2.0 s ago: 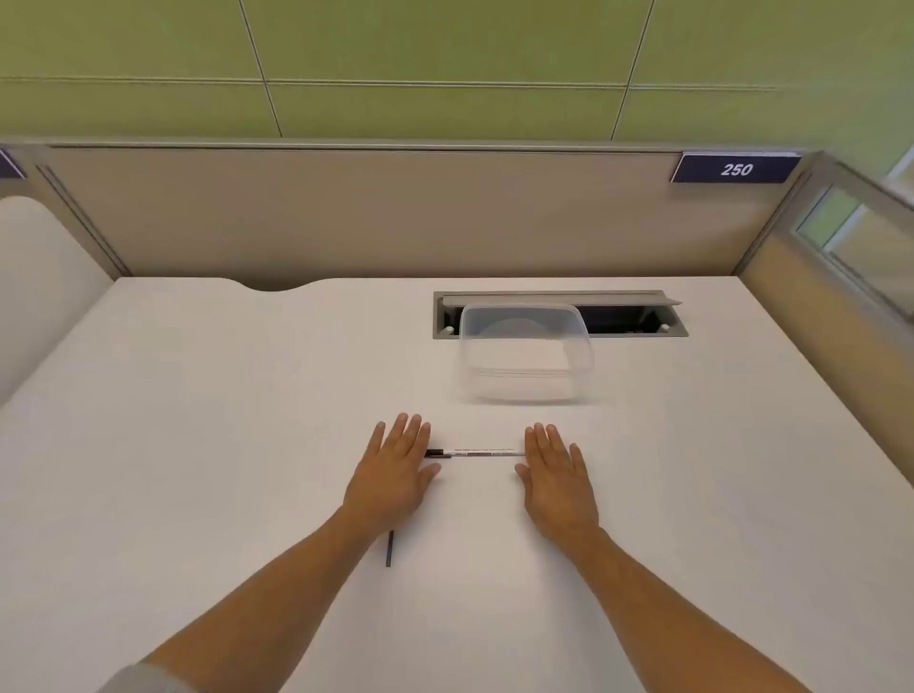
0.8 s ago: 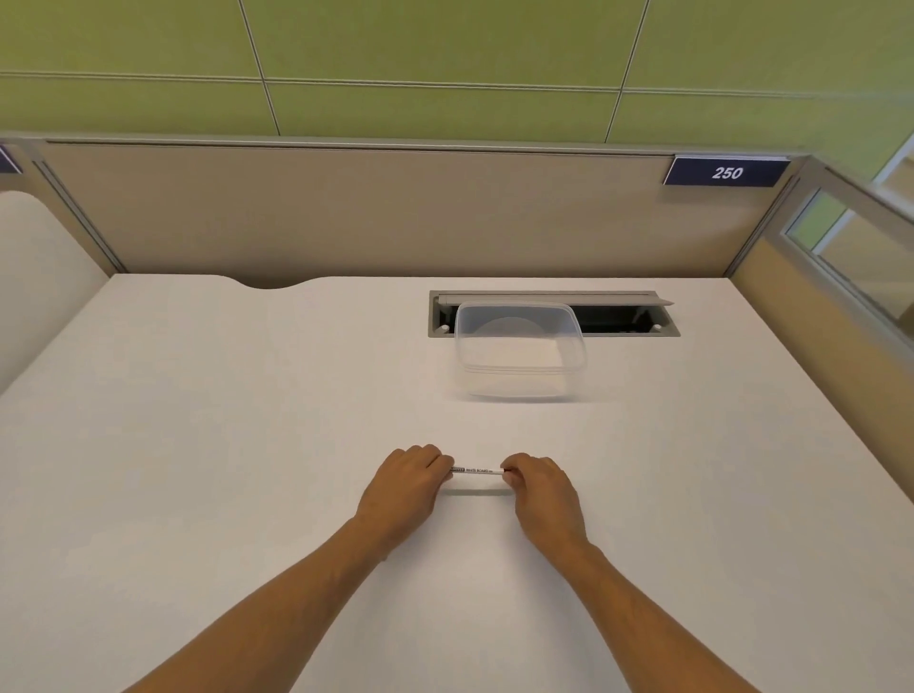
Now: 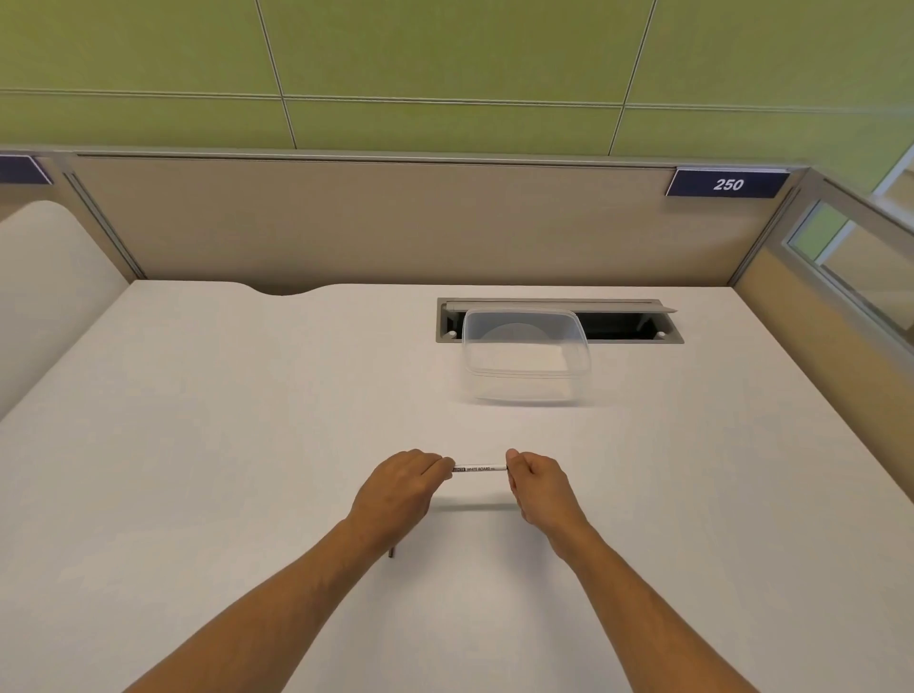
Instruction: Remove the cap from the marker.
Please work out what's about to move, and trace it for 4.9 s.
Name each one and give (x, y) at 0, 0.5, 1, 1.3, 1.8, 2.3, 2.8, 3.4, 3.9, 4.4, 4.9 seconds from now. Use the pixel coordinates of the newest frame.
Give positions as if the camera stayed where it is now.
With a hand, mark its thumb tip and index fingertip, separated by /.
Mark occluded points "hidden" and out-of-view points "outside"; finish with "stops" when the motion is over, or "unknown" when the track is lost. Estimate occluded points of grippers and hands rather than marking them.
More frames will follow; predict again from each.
left hand: (430, 474)/(440, 474) (431, 477)/(441, 472) (428, 473)/(436, 470) (438, 465)/(444, 463) (436, 462)/(440, 461) (437, 458)/(437, 461) (437, 456)/(437, 460) (426, 471)/(436, 466) stops
right hand: (511, 449)/(522, 485) (513, 450)/(516, 487) (508, 456)/(504, 480) (515, 461)/(507, 470) (511, 460)/(501, 452) (512, 450)/(503, 474) (513, 462)/(500, 459) (508, 462)/(502, 468) (511, 446)/(504, 478) (509, 469)/(502, 469) (505, 454)/(501, 478)

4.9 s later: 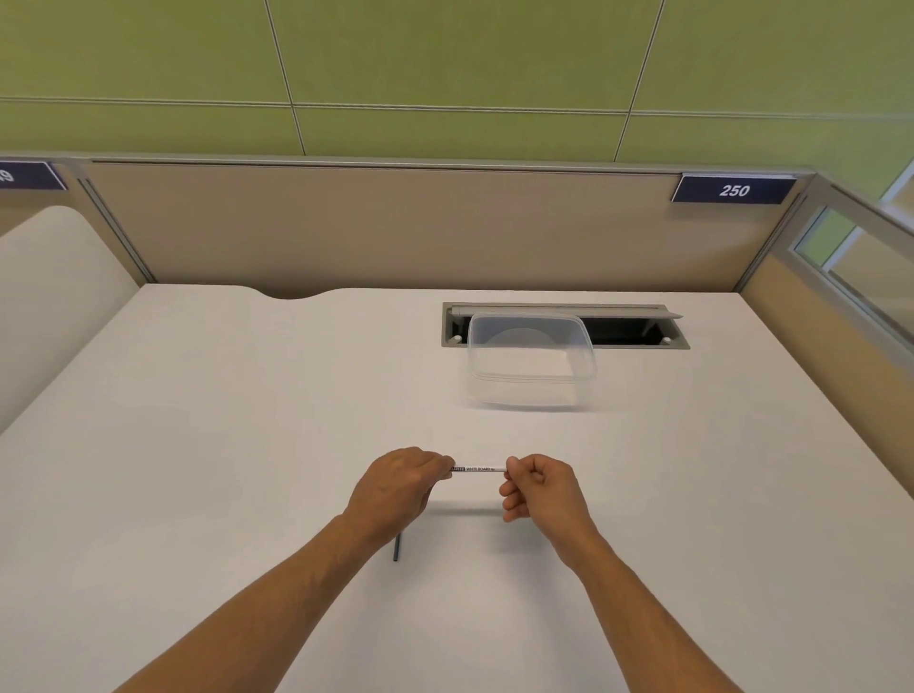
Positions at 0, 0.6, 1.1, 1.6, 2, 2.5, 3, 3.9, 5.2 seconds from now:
right hand: (510, 459)/(505, 482) (517, 448)/(507, 479) (511, 469)/(504, 470) (514, 453)/(509, 481) (510, 455)/(506, 476) (512, 478)/(505, 479) (509, 460)/(507, 487) (507, 470)/(502, 487) (511, 473)/(498, 472)

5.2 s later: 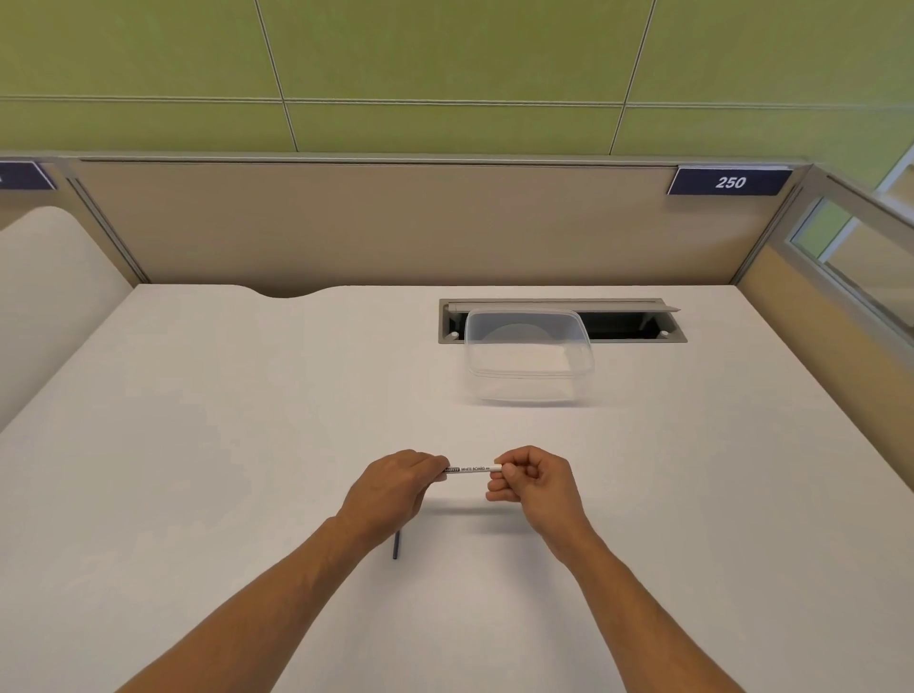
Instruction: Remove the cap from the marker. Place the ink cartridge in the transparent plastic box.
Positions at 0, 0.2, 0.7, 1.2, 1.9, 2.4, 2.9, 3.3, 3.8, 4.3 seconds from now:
white marker with black tip cap: (448, 470) (450, 470) (448, 469) (447, 470) (442, 469) (441, 471) (441, 475) (438, 476) (451, 481) (461, 490)
black marker end cap plug: hidden hidden (502, 466) (502, 469) (513, 464) (537, 472) (534, 494) (528, 495) (532, 503) hidden
left hand: (441, 472)/(442, 472) (442, 471)/(445, 470) (438, 470)/(441, 470) (435, 471)/(439, 472) (433, 471)/(436, 469) (435, 472)/(435, 472) (435, 476)/(437, 476) (433, 476)/(433, 477) (444, 479)/(446, 481) (462, 484)/(465, 485)
right hand: (510, 470)/(497, 469) (513, 471)/(497, 465) (507, 456)/(498, 469) (511, 474)/(499, 468) (516, 471)/(510, 466) (539, 479)/(542, 477) (532, 503)/(540, 502) (530, 503)/(539, 506) (495, 451)/(495, 466) (482, 504)/(474, 505)

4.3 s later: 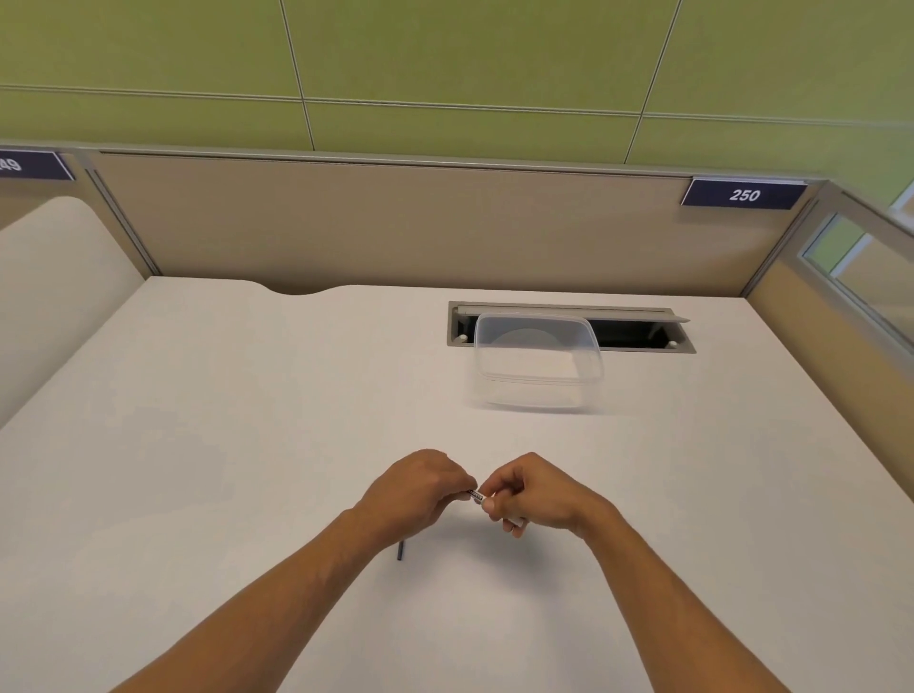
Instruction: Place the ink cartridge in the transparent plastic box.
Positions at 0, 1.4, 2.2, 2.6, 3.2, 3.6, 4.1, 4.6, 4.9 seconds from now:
white marker with black tip cap: (468, 493) (528, 422) (522, 455) (515, 469) (520, 474) (536, 476) (546, 476) (568, 456) (561, 448)
thin dark ink cartridge: hidden hidden hidden hidden hidden (484, 514) (485, 513) (465, 485) (473, 419)
left hand: (470, 487)/(473, 488) (447, 454)/(480, 448) (406, 490)/(410, 479) (391, 499)/(392, 485) (388, 503)/(392, 486) (438, 496)/(437, 482) (483, 515)/(481, 525) (460, 489)/(457, 492) (471, 430)/(469, 425)
right hand: (489, 508)/(481, 509) (494, 439)/(503, 438) (499, 474)/(508, 476) (495, 487)/(503, 487) (503, 488)/(510, 491) (509, 488)/(520, 492) (515, 486)/(526, 490) (538, 462)/(544, 464) (531, 455)/(537, 457)

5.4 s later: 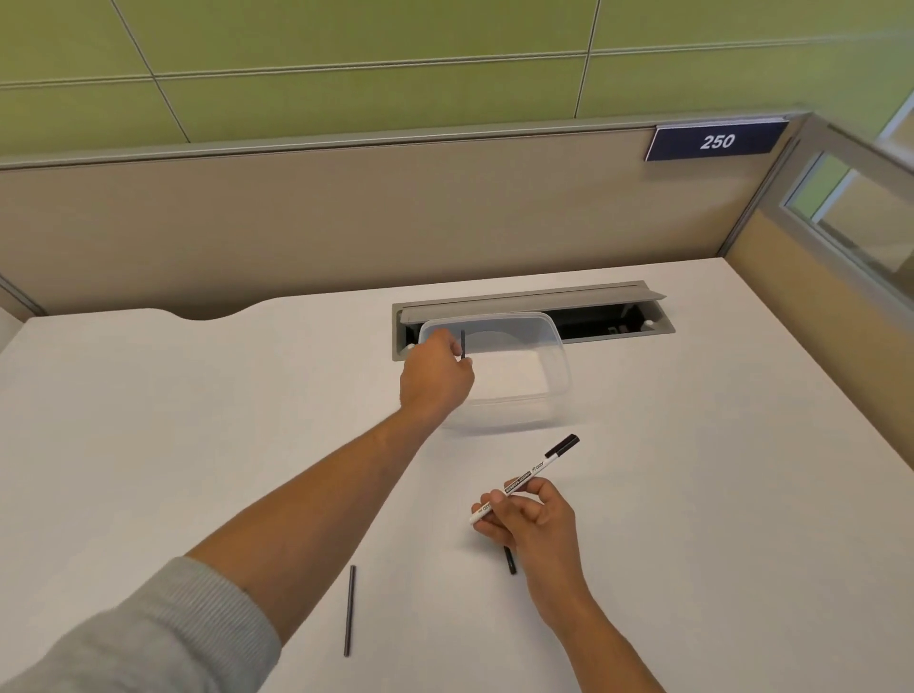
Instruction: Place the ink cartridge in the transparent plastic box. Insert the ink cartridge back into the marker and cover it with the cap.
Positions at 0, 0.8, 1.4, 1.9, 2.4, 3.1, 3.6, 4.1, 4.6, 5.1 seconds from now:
white marker with black tip cap: (527, 476) (507, 472) (497, 493) (485, 525) (491, 523) (488, 520) (491, 520) (490, 519) (464, 531) (444, 533)
thin dark ink cartridge: (463, 350) (471, 389) (456, 383) stops
thin dark ink cartridge: (350, 610) (350, 610) (350, 610) (350, 610) (360, 589) (384, 555) (393, 536) (398, 531) (395, 535) hidden
left hand: (461, 357)/(457, 353) (477, 350)/(464, 355) (394, 417)/(388, 427) (358, 569)/(330, 578) (348, 589)/(341, 598) (375, 545)/(378, 551) (374, 533)/(378, 534) (380, 537)/(384, 535) (397, 541)/(399, 531) (406, 540)/(413, 531)
right hand: (496, 492)/(504, 489) (478, 489)/(489, 488) (466, 511)/(475, 509) (450, 547)/(462, 543) (459, 545)/(468, 539) (458, 534)/(460, 531) (457, 523)/(454, 523) (456, 519)/(454, 512) (425, 525)/(418, 524) (418, 523)/(399, 526)

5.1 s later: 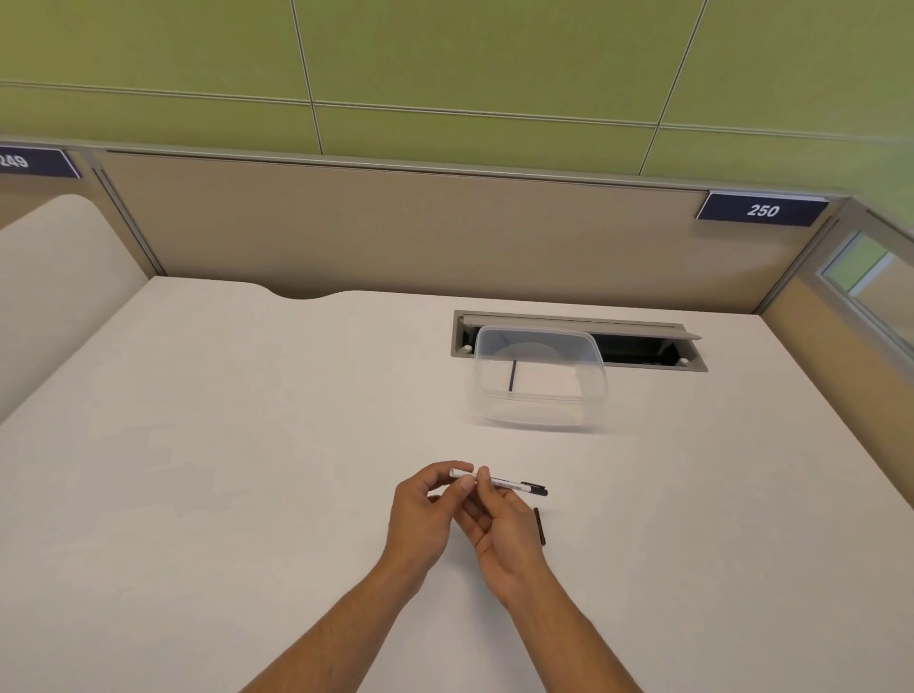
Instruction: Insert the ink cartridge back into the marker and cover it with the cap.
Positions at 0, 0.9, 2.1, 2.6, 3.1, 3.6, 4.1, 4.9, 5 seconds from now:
white marker with black tip cap: (498, 481) (442, 466) (426, 488) (422, 493) (425, 494) (423, 490) (426, 492) (459, 489) (460, 489)
black marker end cap plug: (540, 526) (538, 524) (495, 476) (494, 484) (489, 493) hidden hidden hidden hidden
left hand: (469, 479)/(477, 471) (426, 439)/(431, 434) (473, 482)/(475, 471) (471, 492)/(474, 479) (480, 496)/(483, 485) (487, 495)/(487, 491) (491, 505)/(488, 504) (425, 490)/(431, 480) (425, 491)/(433, 486)
right hand: (478, 470)/(458, 475) (543, 534)/(541, 535) (507, 478)/(504, 477) (510, 485)/(504, 487) (493, 494)/(494, 489) (494, 493)/(495, 496) (497, 501)/(496, 509) (526, 497)/(525, 498) (530, 497)/(527, 494)

